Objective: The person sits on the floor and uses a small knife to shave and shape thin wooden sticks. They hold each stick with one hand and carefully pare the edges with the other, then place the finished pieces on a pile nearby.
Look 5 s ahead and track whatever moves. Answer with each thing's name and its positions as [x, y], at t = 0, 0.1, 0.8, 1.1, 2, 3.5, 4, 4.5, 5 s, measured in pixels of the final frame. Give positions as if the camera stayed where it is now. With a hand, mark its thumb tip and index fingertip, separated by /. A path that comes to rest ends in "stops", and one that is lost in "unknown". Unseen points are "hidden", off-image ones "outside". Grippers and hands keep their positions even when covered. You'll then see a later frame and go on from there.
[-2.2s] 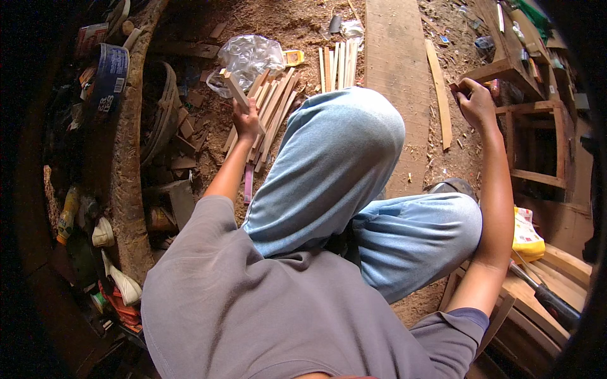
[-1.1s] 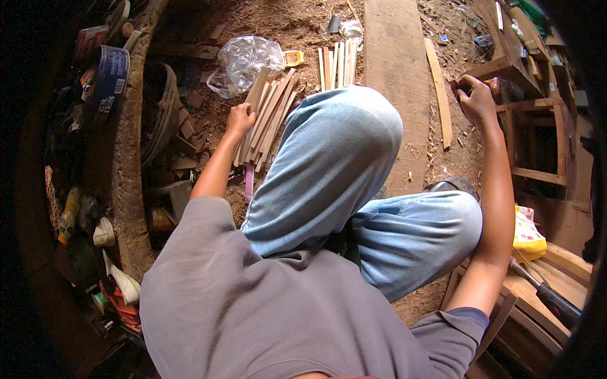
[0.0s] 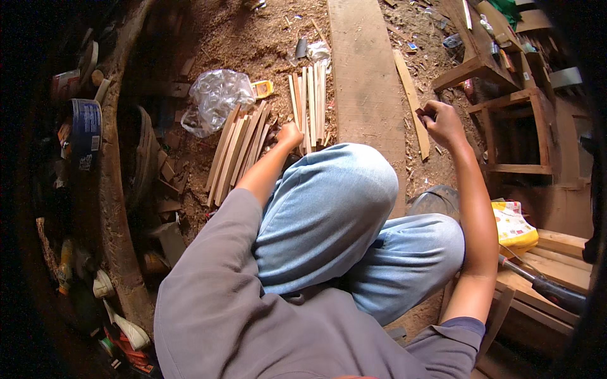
thin wooden stick: [294, 109] [294, 109] [300, 112] [310, 112] outside [420, 42] [425, 41] [424, 40] [449, 56]
small dark knife: [420, 115] [419, 114] [428, 106] [428, 101] [427, 88] [404, 55] [416, 36] [415, 35] [427, 34]
left hand: [303, 134]/[293, 132] [304, 135]/[292, 133] [303, 138]/[298, 133] [307, 115]/[309, 119] [340, 15]/[335, 9] [395, 51]/[392, 31] [396, 47]/[394, 24] [395, 47]/[392, 24] [398, 52]/[398, 45]
right hand: [424, 117]/[425, 112] [423, 116]/[423, 111] [431, 109]/[432, 104] [432, 105]/[431, 100] [427, 94]/[428, 89] [409, 66]/[406, 42] [418, 52]/[415, 39] [420, 53]/[416, 32] [436, 54]/[426, 38]

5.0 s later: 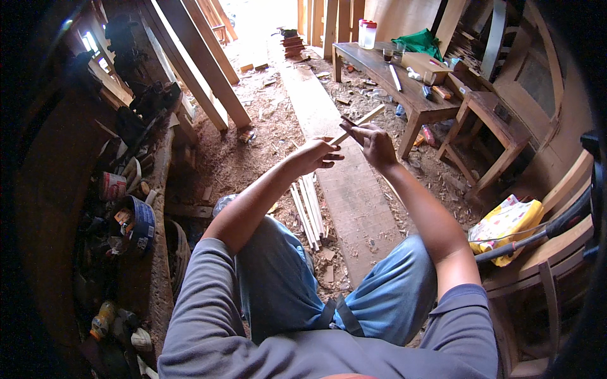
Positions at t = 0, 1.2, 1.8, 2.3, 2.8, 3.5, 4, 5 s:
thin wooden stick: [345, 135] [347, 117] [332, 128] [330, 125] [324, 128] [329, 134] [323, 129] [332, 134]
small dark knife: [350, 123] [364, 105] [374, 111] [369, 112] [361, 109] [368, 115] [353, 120] [360, 122]
left hand: [339, 146]/[340, 141] [330, 127]/[337, 122] [310, 138]/[317, 132] [309, 136]/[316, 130] [309, 135]/[316, 131] [313, 145]/[321, 135] [315, 139]/[320, 126] [326, 138]/[330, 127]
right hand: [362, 133]/[350, 126] [366, 119]/[358, 107] [370, 122]/[365, 109] [370, 126]/[363, 116] [366, 126]/[358, 116] [369, 131]/[359, 118] [360, 127]/[354, 109] [359, 132]/[347, 110]

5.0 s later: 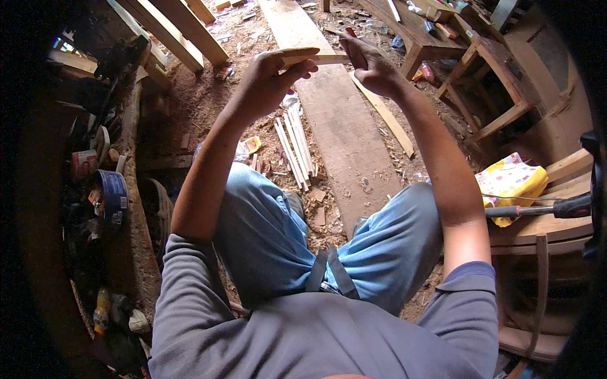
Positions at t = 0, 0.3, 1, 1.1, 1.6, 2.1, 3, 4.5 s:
thin wooden stick: [318, 60] [320, 58] [293, 78] [294, 80] [288, 64] [267, 63] [274, 56] [310, 62]
small dark knife: [354, 47] [344, 43] [323, 38] [321, 38] [288, 44] [254, 73] [258, 73] [325, 32]
left hand: [310, 64]/[316, 52] [308, 54]/[317, 47] [303, 60]/[320, 77] [308, 62]/[323, 78] [284, 49]/[295, 61] [269, 51]/[283, 55] [278, 57]/[289, 59] [309, 65]/[315, 82]
right hand: [352, 58]/[337, 33] [345, 64]/[334, 38] [327, 55]/[308, 37] [326, 61]/[306, 40] [309, 68]/[278, 46] [281, 95]/[266, 91] [286, 103]/[271, 92] [339, 54]/[323, 45]

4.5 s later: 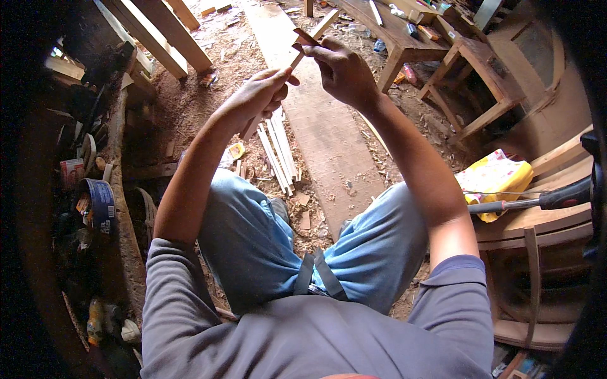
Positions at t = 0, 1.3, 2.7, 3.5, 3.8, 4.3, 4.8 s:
thin wooden stick: [291, 67] [299, 78] [291, 76] [294, 80] [305, 77] [308, 86] [299, 82]
small dark knife: [306, 38] [343, 35] [295, 53] [309, 52] [352, 36] [361, 45] [343, 45]
left hand: [290, 71]/[296, 88] [295, 89]/[282, 100] [292, 88]/[279, 98] [293, 93]/[279, 102] [295, 96]/[281, 103] [298, 101]/[285, 109] [291, 98]/[283, 101]
right hand: [320, 59]/[304, 51] [348, 54]/[334, 42] [316, 68]/[297, 55] [325, 69]/[305, 57] [355, 53]/[343, 42] [364, 60]/[351, 46] [353, 63]/[336, 48]

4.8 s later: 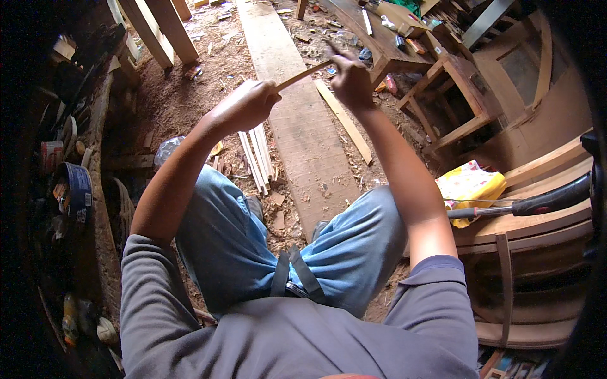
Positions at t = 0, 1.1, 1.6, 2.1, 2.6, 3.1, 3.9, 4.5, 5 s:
thin wooden stick: [289, 81] [277, 75] [268, 58] [243, 69] [232, 65] [226, 68] [280, 101] [278, 61] [231, 93]
small dark knife: [335, 50] [330, 34] [244, 66] [219, 91] [225, 86] [232, 80] [283, 36] [299, 39] [297, 37]
left hand: [279, 96]/[270, 99] [278, 68]/[287, 84] [262, 55]/[272, 66] [247, 50]/[256, 61] [230, 52]/[238, 58] [225, 53]/[232, 62] [263, 59]/[266, 74] [271, 55]/[268, 69] [271, 53]/[267, 67]
right hand: [342, 69]/[327, 53] [336, 53]/[325, 40] [263, 99]/[250, 82] [249, 118]/[234, 107] [252, 114]/[239, 105] [255, 108]/[240, 96] [284, 63]/[276, 54] [290, 59]/[284, 46] [290, 57]/[282, 43]

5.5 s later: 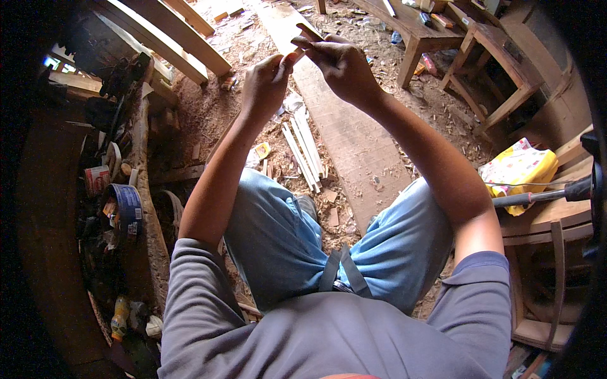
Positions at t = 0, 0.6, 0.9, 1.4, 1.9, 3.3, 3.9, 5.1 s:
thin wooden stick: [247, 108] [240, 107] [238, 103] [240, 105] [237, 104] [235, 102] [234, 100] [230, 100]
left hand: [294, 56]/[290, 66] [295, 55]/[286, 66] [292, 53]/[282, 64] [289, 54]/[283, 65] [286, 53]/[278, 65] [288, 51]/[276, 64] [294, 50]/[282, 61] [293, 52]/[276, 66]
right hand: [308, 53]/[298, 43] [307, 51]/[299, 40] [307, 53]/[299, 42] [307, 53]/[299, 44] [306, 56]/[301, 52] [305, 56]/[303, 52] stops

